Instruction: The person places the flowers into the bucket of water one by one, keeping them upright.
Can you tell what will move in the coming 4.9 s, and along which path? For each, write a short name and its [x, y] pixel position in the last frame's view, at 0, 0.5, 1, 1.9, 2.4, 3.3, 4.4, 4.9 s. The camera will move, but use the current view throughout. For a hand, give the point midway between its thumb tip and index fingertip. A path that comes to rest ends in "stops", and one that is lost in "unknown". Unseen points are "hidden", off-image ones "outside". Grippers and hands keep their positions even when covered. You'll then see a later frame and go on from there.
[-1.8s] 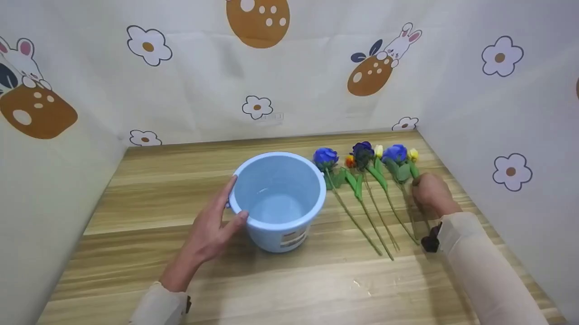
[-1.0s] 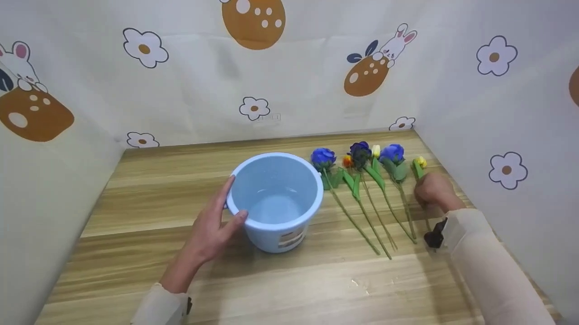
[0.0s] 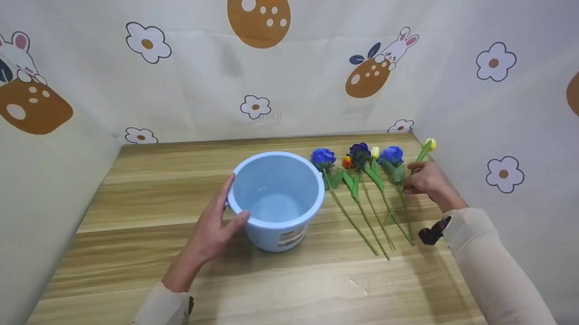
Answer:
yellow tulip: [414, 169] [397, 154] [381, 142] [362, 128] [352, 127] [318, 132] [277, 148] [262, 154]
right hand: [403, 177] [386, 166] [369, 157] [352, 138] [342, 135] [307, 146] [269, 168] [257, 176]

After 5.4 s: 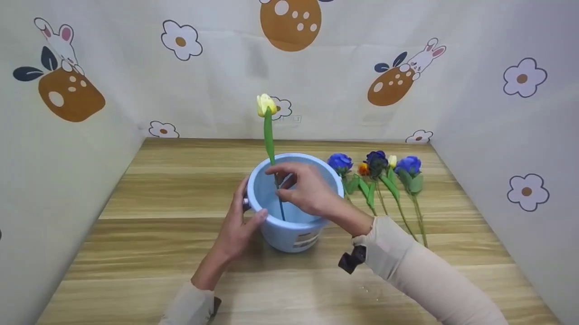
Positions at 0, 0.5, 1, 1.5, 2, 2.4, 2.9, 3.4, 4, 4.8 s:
yellow tulip: [272, 161] [263, 169] [264, 171] [260, 172] [263, 172] stops
right hand: [267, 186] [263, 198] [264, 201] [261, 202] [267, 199] [273, 194] [286, 183] [311, 165] [349, 161] [375, 178]

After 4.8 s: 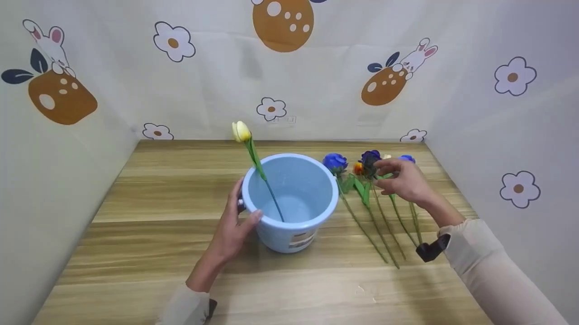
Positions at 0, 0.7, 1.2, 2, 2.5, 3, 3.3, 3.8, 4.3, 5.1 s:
blue rose: [411, 199] [411, 199] [411, 199] [411, 199] [411, 195] [411, 195] [412, 194] [414, 192] [408, 178] [379, 160]
right hand: [370, 177] [378, 182] [387, 186] [406, 200] [405, 210] [410, 213] [413, 211] [409, 202] [399, 188] [368, 169]

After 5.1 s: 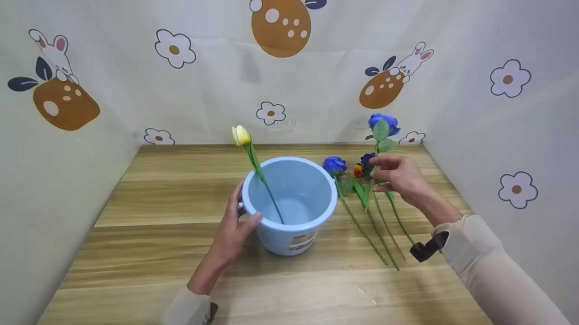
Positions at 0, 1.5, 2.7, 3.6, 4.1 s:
blue rose: [375, 162] [336, 152] [306, 155] [289, 165] [281, 168]
right hand: [367, 171] [323, 166] [297, 182] [286, 192] [280, 195]

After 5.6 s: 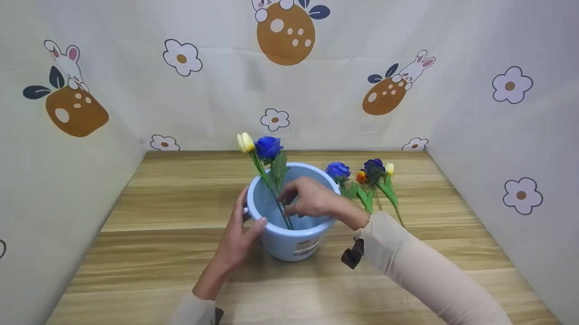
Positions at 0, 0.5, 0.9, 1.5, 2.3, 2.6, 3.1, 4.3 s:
right hand: [278, 210] [284, 199] [293, 193] [312, 174] [355, 173] [371, 179] [383, 188] [392, 209]

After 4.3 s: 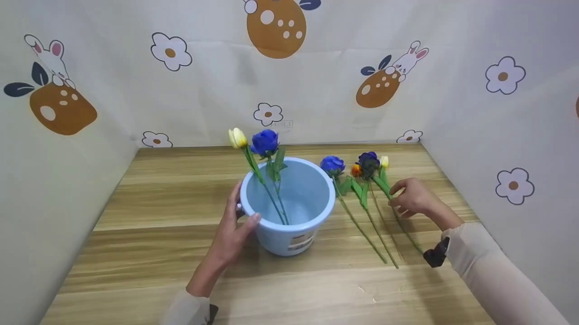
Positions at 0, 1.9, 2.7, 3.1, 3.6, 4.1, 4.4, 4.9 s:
yellow tulip: [390, 199] [397, 198] [401, 197] [398, 192] [399, 188] [393, 185] [389, 184] [376, 179]
right hand: [386, 202] [392, 212] [390, 208] [388, 202] [385, 198] [377, 195] [373, 192] [361, 186]

